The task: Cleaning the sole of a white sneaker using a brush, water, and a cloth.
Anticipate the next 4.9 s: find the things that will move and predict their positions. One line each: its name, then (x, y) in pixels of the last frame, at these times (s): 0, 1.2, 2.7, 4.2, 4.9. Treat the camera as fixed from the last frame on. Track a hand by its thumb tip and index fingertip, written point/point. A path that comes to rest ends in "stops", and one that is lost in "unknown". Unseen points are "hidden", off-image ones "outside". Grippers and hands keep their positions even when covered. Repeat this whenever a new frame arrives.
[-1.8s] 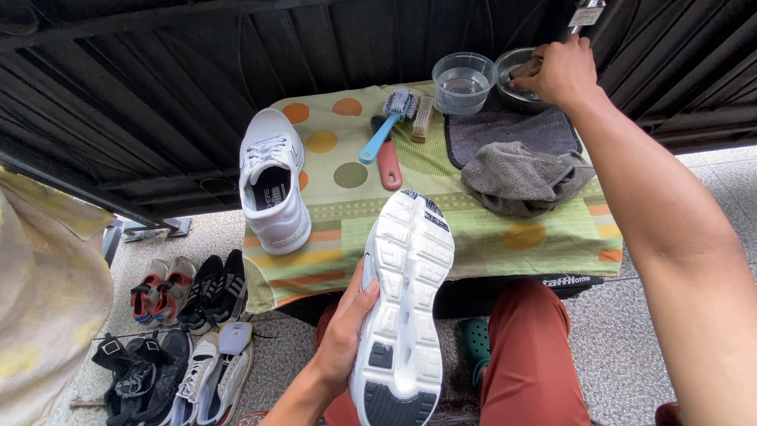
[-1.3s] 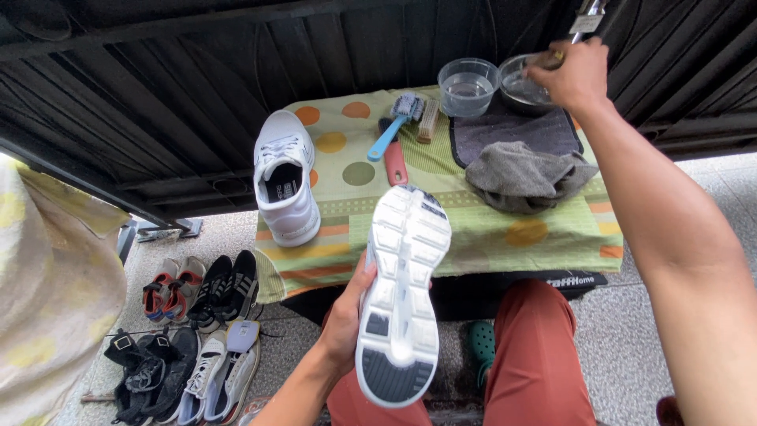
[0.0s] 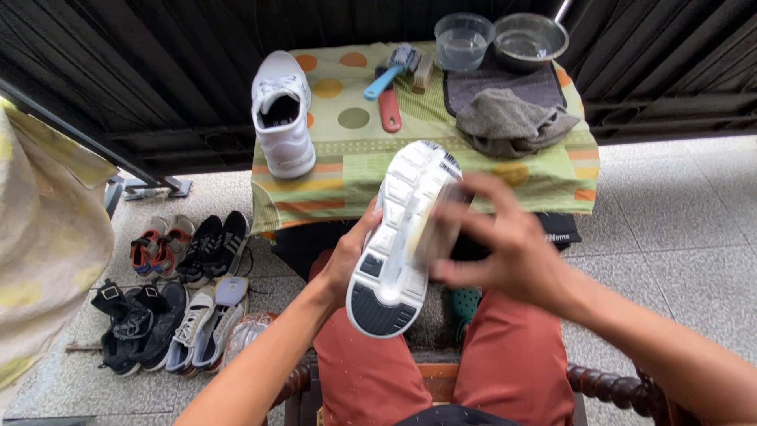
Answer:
white sneaker with black sole patches: (401, 239) (403, 239) (411, 247) (405, 242) (419, 250)
wooden scrub brush with pale bristles: (438, 226) (448, 218) (435, 278) (451, 244) (421, 283)
left hand: (390, 207)/(407, 179) (384, 207)/(411, 187) (390, 218)/(412, 201) (382, 212)/(402, 192) (400, 224)/(419, 205)
right hand: (431, 267)/(429, 208) (441, 265)/(441, 207) (447, 334)/(422, 272) (445, 295)/(443, 232) (425, 338)/(413, 277)

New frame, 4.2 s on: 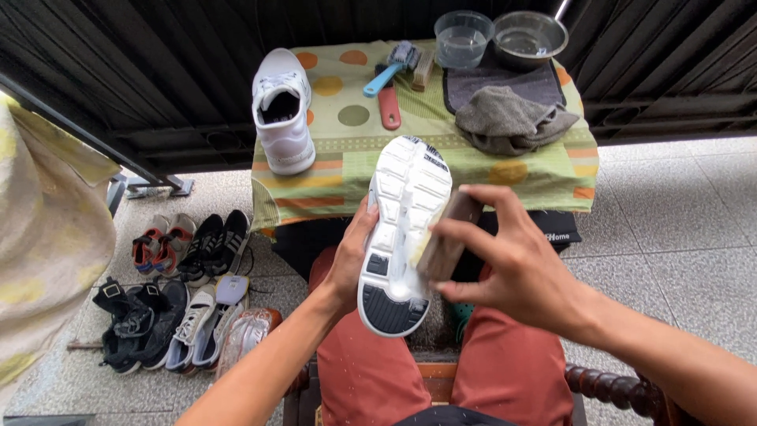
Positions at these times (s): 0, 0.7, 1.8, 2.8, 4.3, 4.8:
white sneaker with black sole patches: (402, 237) (415, 245) (414, 246) (414, 244) (413, 246) (401, 228)
wooden scrub brush with pale bristles: (447, 238) (417, 277) (416, 273) (423, 271) (418, 279) (420, 282)
left hand: (379, 207)/(399, 187) (396, 219)/(416, 201) (397, 216)/(414, 201) (399, 215)/(412, 199) (398, 214)/(414, 201) (378, 203)/(396, 207)
right hand: (441, 289)/(438, 226) (421, 331)/(409, 271) (416, 325)/(406, 264) (418, 319)/(415, 260) (422, 326)/(408, 271) (422, 335)/(413, 275)

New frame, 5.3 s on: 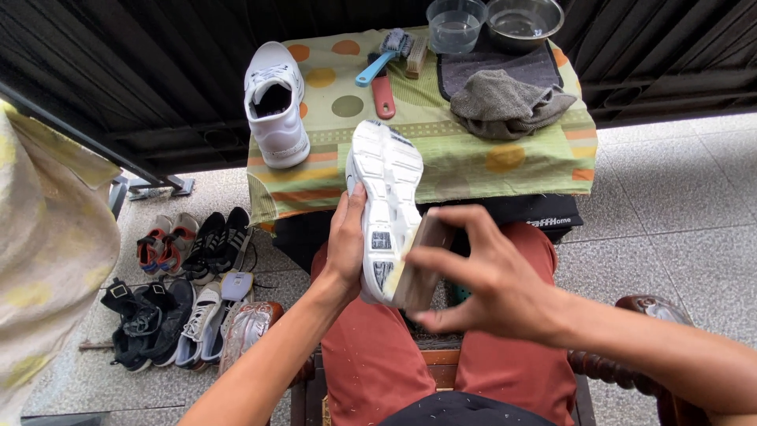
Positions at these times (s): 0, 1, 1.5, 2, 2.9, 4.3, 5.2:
white sneaker with black sole patches: (386, 213) (386, 195) (380, 192) (376, 194) (377, 192) (375, 196) (370, 198)
wooden scrub brush with pale bristles: (420, 262) (431, 244) (444, 220) (453, 207) (457, 205) (457, 208) (436, 243)
left hand: (357, 187)/(379, 190) (354, 168)/(376, 160) (349, 171)/(369, 168) (343, 169)/(371, 159) (341, 169)/(365, 158) (339, 172)/(365, 159) (330, 176)/(369, 158)
right hand: (417, 315)/(413, 256) (425, 292)/(427, 239) (436, 266)/(443, 210) (437, 254)/(443, 197) (439, 249)/(451, 193) (437, 250)/(450, 196) (426, 288)/(437, 232)

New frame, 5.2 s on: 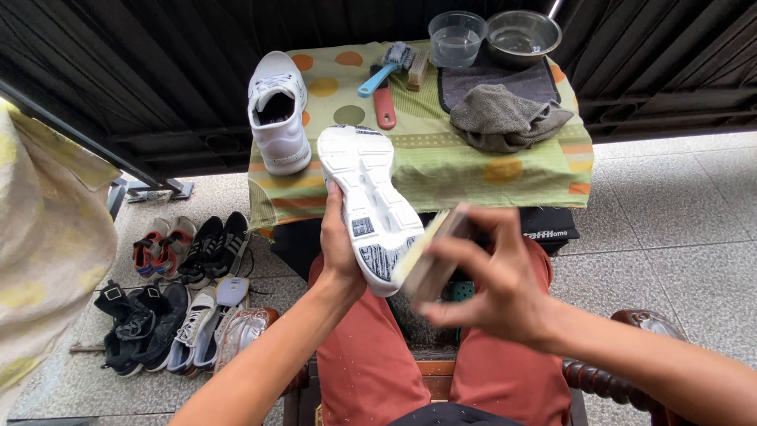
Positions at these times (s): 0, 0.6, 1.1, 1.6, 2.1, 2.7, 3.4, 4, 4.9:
white sneaker with black sole patches: (369, 208) (420, 231) (419, 230) (421, 235) (414, 233) (416, 236) (416, 234) (414, 233) (425, 241)
wooden scrub brush with pale bristles: (434, 254) (415, 293) (415, 301) (456, 222) (445, 239) (453, 229) (452, 256) stops
left hand: (331, 185)/(369, 168) (407, 208)/(417, 210) (407, 205)/(414, 210) (406, 205)/(424, 200) (405, 205)/(411, 203) (412, 207)/(414, 205) (417, 210)/(412, 210) (412, 207)/(411, 207) (413, 210)/(424, 210)
right hand: (423, 299)/(435, 244) (417, 351)/(404, 289) (417, 356)/(400, 299) (446, 270)/(446, 211) (445, 287)/(446, 200) (448, 272)/(456, 194) (454, 306)/(437, 224) (446, 308)/(433, 222) (450, 308)/(436, 229)

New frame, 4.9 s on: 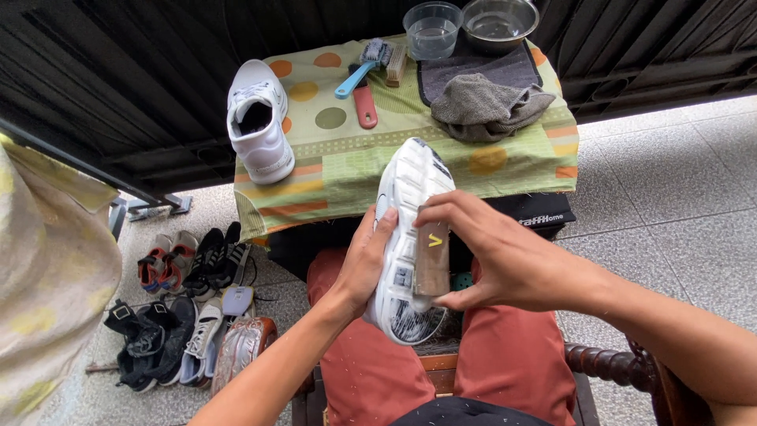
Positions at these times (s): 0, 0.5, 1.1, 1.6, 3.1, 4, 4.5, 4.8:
white sneaker with black sole patches: (408, 240) (410, 241) (409, 241) (403, 238) (401, 231) (341, 208) (363, 208) (397, 226)
wooden scrub brush with pale bristles: (432, 254) (442, 204) (441, 207) (435, 223) (437, 201) (380, 82) (400, 101) (400, 101)
crumpled grey cloth: (490, 108) (490, 108) (490, 108) (490, 108) (490, 108) (490, 108) (476, 102) (437, 92)
left hand: (393, 210)/(406, 209) (393, 210)/(409, 206) (393, 210)/(406, 210) (386, 208)/(396, 203) (388, 205)/(399, 203) (306, 160)/(343, 171) (334, 167)/(380, 173) (376, 199)/(398, 170)
right hand: (434, 306)/(414, 228) (438, 252)/(445, 185) (436, 248)/(443, 188) (435, 261)/(434, 192) (432, 249)/(438, 182) (377, 96)/(399, 71) (482, 108)/(499, 84) (443, 97)/(475, 50)

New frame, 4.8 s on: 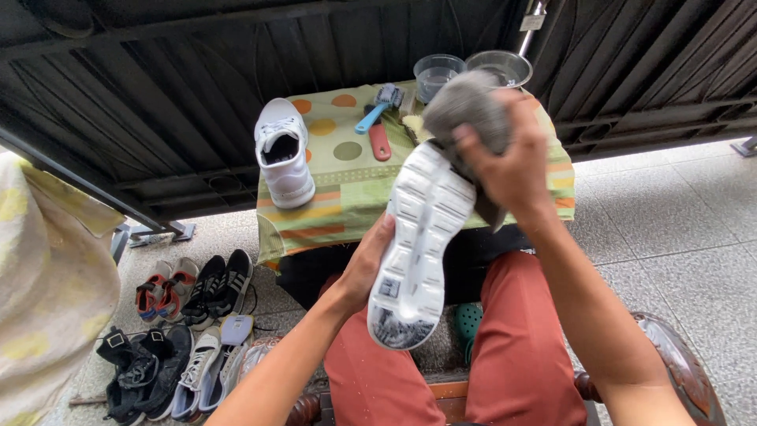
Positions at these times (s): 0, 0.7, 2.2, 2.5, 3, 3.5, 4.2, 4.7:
white sneaker with black sole patches: (416, 243) (413, 261) (395, 223) (380, 218) (353, 202) (359, 201) (360, 207) (375, 211)
crumpled grey cloth: (470, 124) (459, 189) (419, 255) (396, 259) (400, 247) (401, 244) (409, 252) (450, 251)
left hand: (400, 217)/(417, 193) (407, 224)/(427, 228) (391, 208)/(395, 213) (385, 209)/(383, 206) (369, 210)/(345, 178) (378, 211)/(358, 184) (362, 204)/(344, 175) (366, 195)/(360, 176)
right hand: (458, 131)/(486, 93) (416, 202)/(431, 176) (398, 274)/(412, 240) (388, 287)/(387, 247) (395, 276)/(431, 202) (395, 257)/(408, 212) (415, 278)/(405, 241) (418, 255)/(441, 241)

